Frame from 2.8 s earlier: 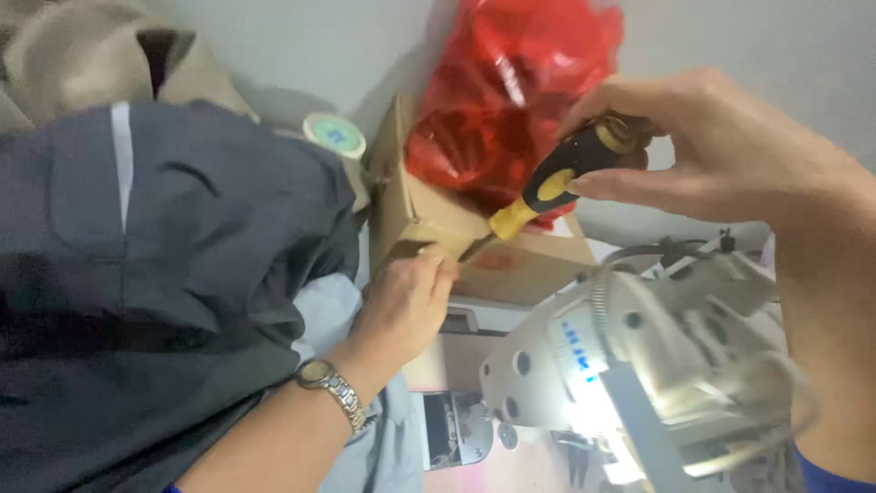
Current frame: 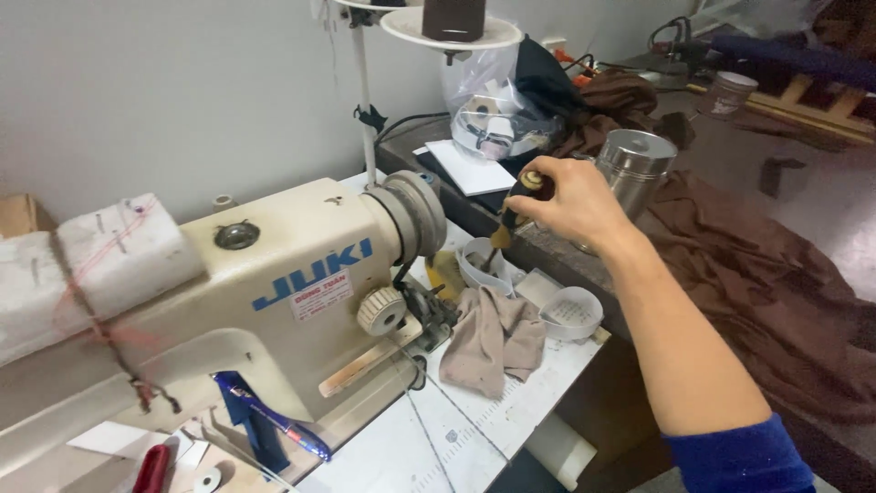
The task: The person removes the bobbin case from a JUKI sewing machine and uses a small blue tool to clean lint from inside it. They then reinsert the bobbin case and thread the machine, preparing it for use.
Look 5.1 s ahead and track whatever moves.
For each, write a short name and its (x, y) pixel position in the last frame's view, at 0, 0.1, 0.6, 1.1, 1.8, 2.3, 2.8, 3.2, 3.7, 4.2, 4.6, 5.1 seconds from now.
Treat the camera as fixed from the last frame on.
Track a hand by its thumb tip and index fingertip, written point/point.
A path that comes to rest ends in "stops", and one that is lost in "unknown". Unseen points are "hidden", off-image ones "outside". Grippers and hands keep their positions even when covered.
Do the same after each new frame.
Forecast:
black and yellow screwdriver: (513, 214) (511, 212) (511, 231) (468, 260) (324, 358) (324, 358) hidden hidden hidden hidden hidden hidden
right hand: (510, 203)/(520, 179) (509, 202)/(518, 181) (521, 207)/(544, 195) unknown

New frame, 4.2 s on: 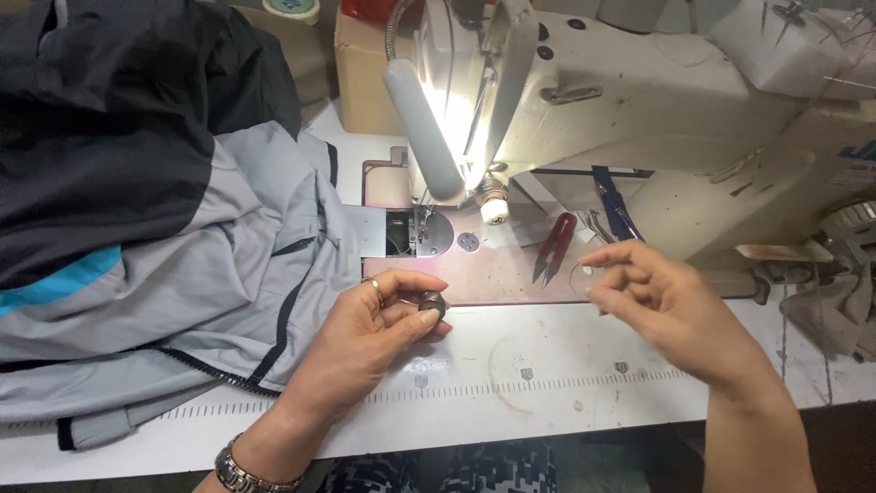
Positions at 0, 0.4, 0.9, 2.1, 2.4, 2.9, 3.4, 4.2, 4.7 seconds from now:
metal bobbin case: (431, 305) (406, 304) (414, 305) (469, 313) (472, 322) (464, 330) (455, 320) (375, 296) (476, 325)
metal bobbin with beige thread: hidden hidden hidden hidden hidden (479, 333) (493, 336) (830, 257) (534, 277)
left hand: (437, 314)/(443, 290) (412, 311)/(414, 290) (420, 311)/(429, 289) (462, 324)/(473, 294) (471, 339)/(479, 308) (468, 340)/(477, 306) (461, 340)/(467, 305) (383, 312)/(386, 291) (471, 316)/(485, 313)
right hand: (595, 294)/(580, 271) (638, 256)/(624, 252) (617, 264)/(604, 268) (478, 311)/(443, 312) (485, 315)/(453, 315) (486, 324)/(453, 326) (495, 333)/(487, 327) (858, 259)/(852, 276) (545, 276)/(527, 267)

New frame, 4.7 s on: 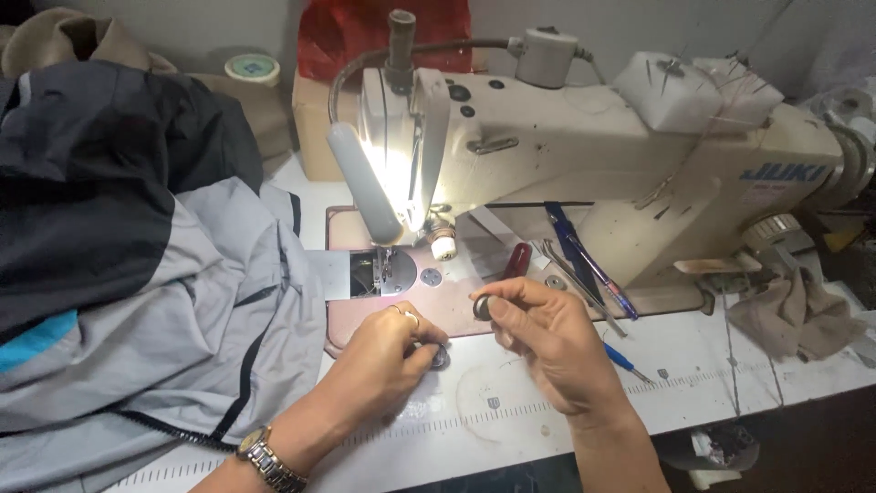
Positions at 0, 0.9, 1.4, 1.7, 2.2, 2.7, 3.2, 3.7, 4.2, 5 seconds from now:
metal bobbin with beige thread: (483, 307) (436, 312) (438, 323) (429, 310) (439, 316) (435, 309) stops
left hand: (433, 349)/(447, 345) (432, 311)/(440, 293) (431, 326)/(453, 303) (425, 317)/(440, 299) (437, 327)/(444, 312) (433, 321)/(441, 303) (434, 320)/(438, 304) (424, 313)/(430, 289) (426, 315)/(421, 289) (422, 310)/(418, 296)
right hand: (492, 306)/(477, 298) (449, 316)/(444, 312) (463, 304)/(454, 306) (451, 311)/(445, 315) (453, 295)/(454, 308) (449, 311)/(454, 325) (446, 334)/(454, 350) (455, 334)/(452, 338) (447, 320)/(430, 292) (441, 326)/(437, 325)

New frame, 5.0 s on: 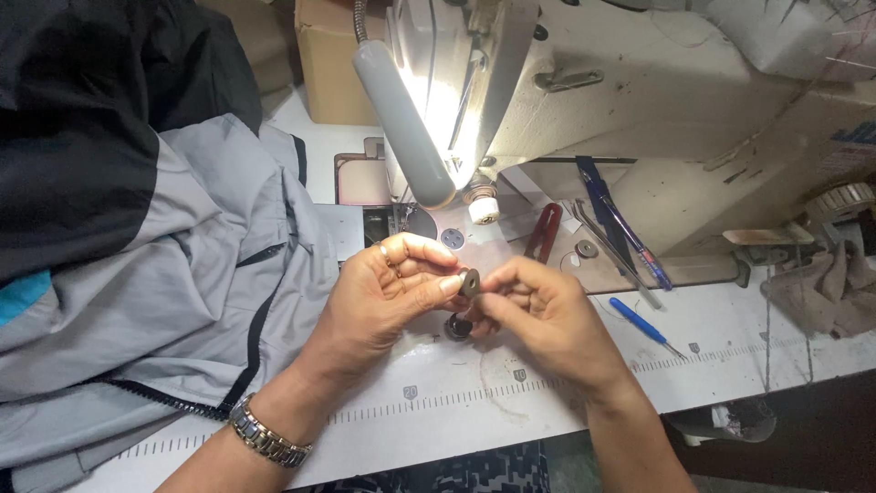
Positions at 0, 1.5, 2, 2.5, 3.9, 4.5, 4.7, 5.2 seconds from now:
metal bobbin case: (457, 327) (463, 315) (454, 280) (456, 280) (447, 283) (453, 284) (447, 277) (444, 271)
metal bobbin with beige thread: (469, 283) (509, 295) (483, 298) (485, 296) (489, 328) stops
small blue-handled pick tool: (642, 323) (642, 323) (642, 323) (642, 323) (642, 323) (748, 273) (656, 263) (513, 273)
left hand: (457, 286)/(451, 268) (480, 332)/(468, 317) (442, 271)/(468, 254) (443, 274)/(466, 255) (447, 287)/(453, 267) (452, 288)/(453, 269) (450, 289)/(452, 260) (448, 283)/(453, 252)
right hand: (474, 302)/(469, 301) (512, 305)/(514, 299) (484, 306)/(491, 297) (485, 304)/(491, 298) (651, 293)/(651, 299) (747, 313)/(749, 285) (640, 273)/(646, 265) (515, 281)/(515, 274)

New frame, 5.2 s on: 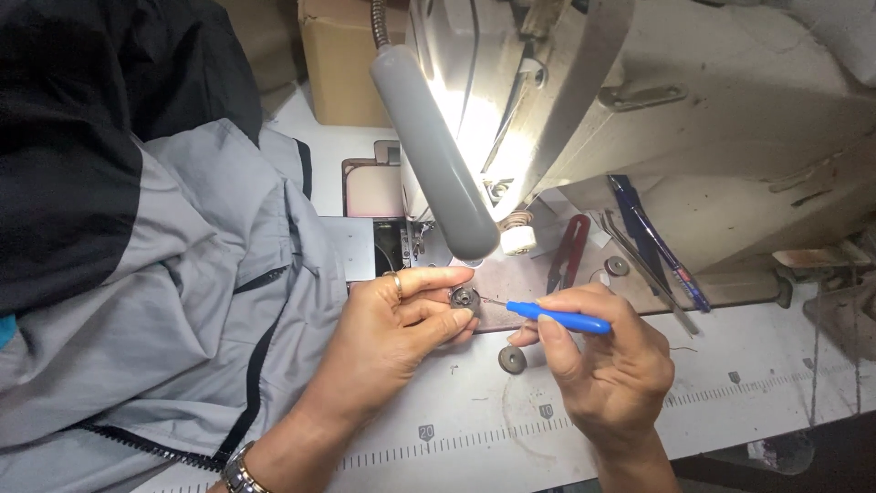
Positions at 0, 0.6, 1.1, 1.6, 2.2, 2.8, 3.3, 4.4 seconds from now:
metal bobbin case: (464, 299) (467, 299) (471, 302) (467, 299) (476, 310) (478, 321) stops
small blue-handled pick tool: (550, 315) (535, 322) (541, 318) (536, 322) (580, 288) (547, 302) (567, 297) (562, 300)
left hand: (469, 314)/(473, 275) (472, 314)/(476, 276) (474, 315)/(478, 277) (470, 310)/(478, 273) (472, 312)/(485, 288) (474, 313)/(496, 295) stops
right hand: (549, 319)/(550, 311) (525, 324)/(531, 315) (529, 322)/(536, 310) (524, 325)/(533, 312) (588, 285)/(572, 288) (552, 297)/(544, 299) (575, 296)/(566, 294) (571, 299)/(559, 298)

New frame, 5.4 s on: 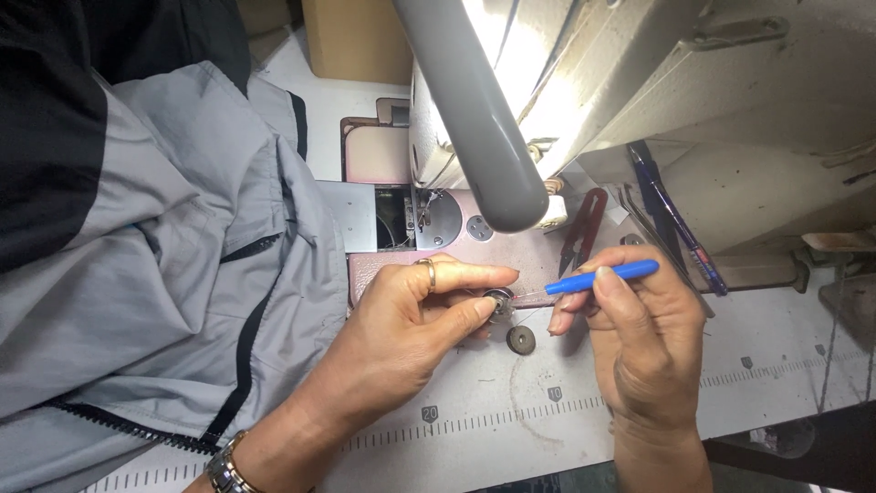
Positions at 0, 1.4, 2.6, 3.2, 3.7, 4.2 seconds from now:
small blue-handled pick tool: (593, 279) (580, 288) (568, 307) (595, 294) (580, 290) (569, 290)
left hand: (491, 303)/(517, 276) (491, 302)/(515, 277) (482, 292)/(499, 275) (481, 290)/(499, 273) (492, 291)/(496, 258) (493, 292)/(498, 271)
right hand: (603, 275)/(584, 278) (587, 282)/(575, 283) (566, 304)/(567, 301) (594, 288)/(593, 288) (522, 290)/(515, 295) (514, 291)/(513, 299)

